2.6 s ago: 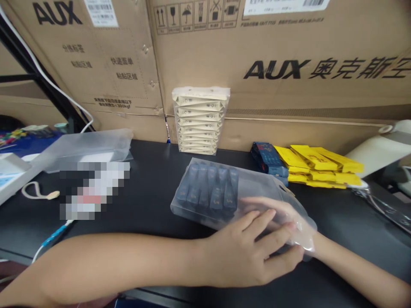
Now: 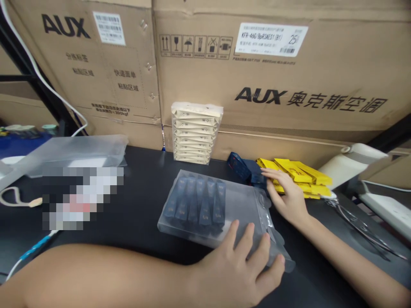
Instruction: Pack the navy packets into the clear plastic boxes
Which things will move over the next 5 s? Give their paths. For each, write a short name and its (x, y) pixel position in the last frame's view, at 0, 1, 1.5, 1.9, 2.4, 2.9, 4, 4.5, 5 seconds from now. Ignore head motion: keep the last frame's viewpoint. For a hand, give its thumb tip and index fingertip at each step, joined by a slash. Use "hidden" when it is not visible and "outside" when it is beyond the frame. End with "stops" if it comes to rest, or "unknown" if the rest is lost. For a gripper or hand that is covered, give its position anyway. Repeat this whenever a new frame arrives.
clear plastic box: (218, 212) (213, 208) (211, 207) (212, 207) (216, 207) (219, 209) (222, 208) (220, 206) (216, 206)
navy packet: (256, 174) (295, 190) (280, 205) (269, 199) (251, 218) (240, 211) (227, 199) (220, 198) hidden
left hand: (264, 274)/(282, 258) (257, 260)/(271, 238) (256, 262)/(272, 243) (255, 261)/(272, 240) (258, 265)/(277, 246) (260, 270)/(279, 252) (261, 267)/(277, 256) (254, 264)/(272, 249) (251, 261)/(273, 239)
right hand: (265, 183)/(259, 174) (299, 175)/(305, 174) (273, 188)/(276, 188) (269, 190)/(272, 193) (264, 206)/(254, 207) (243, 211)/(242, 197) (244, 218)/(234, 188) (234, 204)/(228, 184) unknown

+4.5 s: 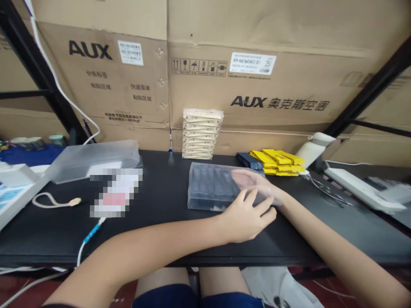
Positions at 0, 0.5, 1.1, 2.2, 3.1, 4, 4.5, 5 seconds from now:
clear plastic box: (230, 188) (228, 188) (223, 186) (216, 181) (210, 180) (215, 178) (217, 178) (219, 184)
navy packet: hidden hidden (251, 160) (260, 164) (256, 185) (254, 188) (281, 176) (281, 176)
left hand: (262, 223)/(273, 210) (260, 222)/(273, 203) (239, 207)/(235, 185) (219, 198)/(219, 182) (215, 195)/(214, 179) (214, 196)/(212, 158) (215, 196)/(217, 162) (217, 202)/(221, 180)

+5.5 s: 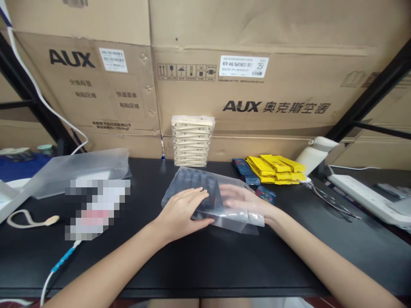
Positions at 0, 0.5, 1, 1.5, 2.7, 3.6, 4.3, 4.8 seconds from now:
clear plastic box: (211, 198) (214, 201) (214, 200) (212, 201) (197, 189) stops
navy packet: (219, 198) (225, 200) (227, 199) (231, 202) hidden hidden hidden hidden
navy packet: (266, 194) (266, 194) (266, 194) (266, 194) (261, 206) (246, 184) (245, 181) (242, 179)
left hand: (211, 218)/(209, 195) (216, 223)/(217, 203) (215, 221)/(216, 201) (215, 222)/(216, 202) (202, 205)/(206, 192) (204, 206)/(207, 192) unknown
right hand: (225, 203)/(216, 188) (234, 202)/(222, 185) (231, 188)/(225, 190) (234, 195)/(235, 191) (258, 194)/(269, 195) (251, 175)/(253, 173) (245, 178)/(248, 172) (244, 178)/(245, 171)

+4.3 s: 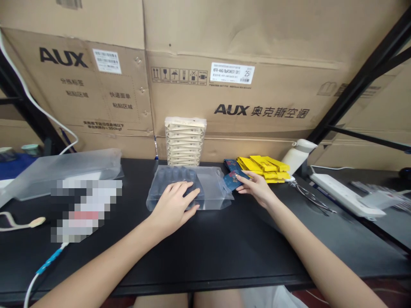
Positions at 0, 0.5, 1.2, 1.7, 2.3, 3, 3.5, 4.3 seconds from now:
clear plastic box: (190, 188) (190, 188) (191, 189) (194, 191) (197, 197) (195, 196) (187, 193) (188, 193)
navy packet: (234, 180) (232, 178) (229, 188) (228, 191) (214, 196) (208, 189) hidden hidden
right hand: (235, 177)/(238, 172) (234, 178)/(235, 171) (230, 187)/(224, 179) (233, 196)/(224, 185) (232, 197)/(219, 191) (231, 191)/(220, 187) (234, 183)/(233, 172) (247, 170)/(246, 170)

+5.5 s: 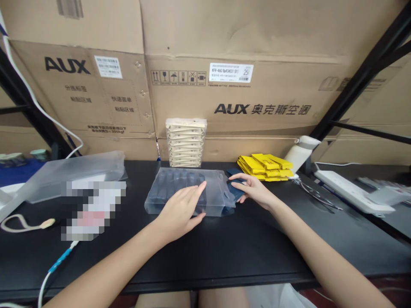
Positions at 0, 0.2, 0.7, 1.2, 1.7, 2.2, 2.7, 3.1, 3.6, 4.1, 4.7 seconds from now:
navy packet: (234, 189) (235, 186) (224, 194) (220, 195) (210, 196) (207, 190) hidden hidden hidden hidden hidden
navy packet: (235, 172) (235, 172) (235, 172) (235, 172) (235, 172) (235, 172) (239, 179) (242, 178) (243, 169) (236, 172) (235, 173)
left hand: (204, 211)/(206, 183) (204, 211)/(207, 184) (203, 211)/(207, 183) (205, 215)/(210, 187) (207, 219)/(211, 188) (207, 215)/(210, 198) stops
right hand: (230, 184)/(230, 180) (231, 179)/(234, 180) (236, 195)/(229, 189) (235, 195)/(234, 195) (229, 197)/(215, 188) (231, 186)/(224, 185) (236, 186)/(235, 176) (239, 180)/(241, 173) (250, 167)/(246, 167) (240, 182)/(240, 166) (241, 175)/(240, 168)

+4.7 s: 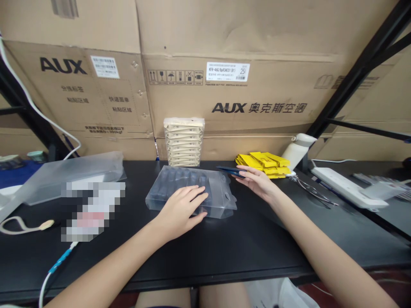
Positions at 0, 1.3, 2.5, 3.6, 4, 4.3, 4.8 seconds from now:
navy packet: (232, 171) (243, 168) (240, 168) (239, 172) (238, 173) (237, 174) (242, 176)
right hand: (239, 173)/(238, 166) (245, 173)/(250, 164) (242, 171)/(245, 164) stops

